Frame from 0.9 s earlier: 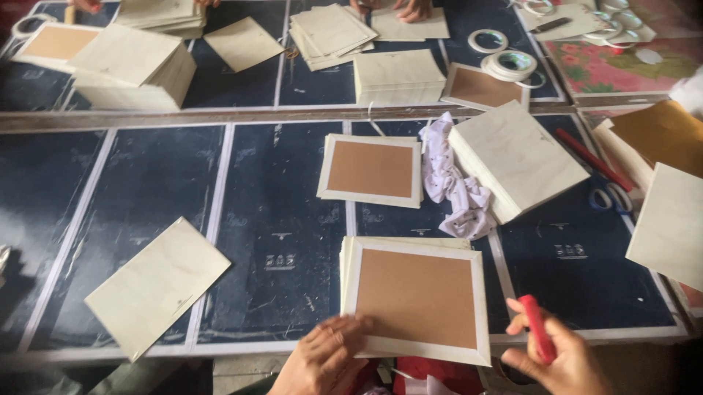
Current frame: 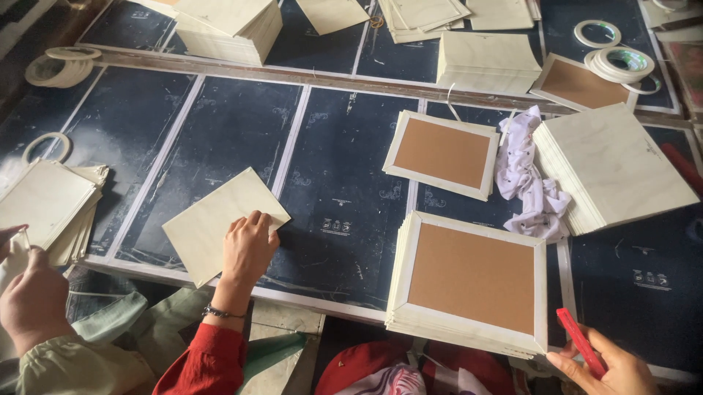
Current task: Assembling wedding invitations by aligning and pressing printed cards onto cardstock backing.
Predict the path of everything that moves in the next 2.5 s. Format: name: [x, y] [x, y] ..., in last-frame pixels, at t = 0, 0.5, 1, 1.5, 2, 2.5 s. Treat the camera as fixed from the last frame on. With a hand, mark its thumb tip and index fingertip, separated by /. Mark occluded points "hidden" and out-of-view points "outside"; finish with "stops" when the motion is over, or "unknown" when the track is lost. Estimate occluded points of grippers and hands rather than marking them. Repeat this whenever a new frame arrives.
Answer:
cream invitation card with JT monogram: [223, 225] [348, 182] [558, 258] [487, 273] [477, 272] [490, 270]
red stick-shaped cutter tool: [581, 342] [527, 346] [639, 356] [587, 344] [576, 343] [575, 342]
left hand: [269, 231]/[268, 226] [265, 222]/[258, 234] [369, 260]/[371, 265] [405, 285]/[401, 284] [402, 286]/[396, 285] [398, 290]/[395, 287]
right hand: [554, 359]/[564, 325] [497, 330]/[485, 300] [607, 330]/[626, 331] [563, 323]/[568, 317] [553, 321]/[557, 314] [541, 327]/[551, 314]

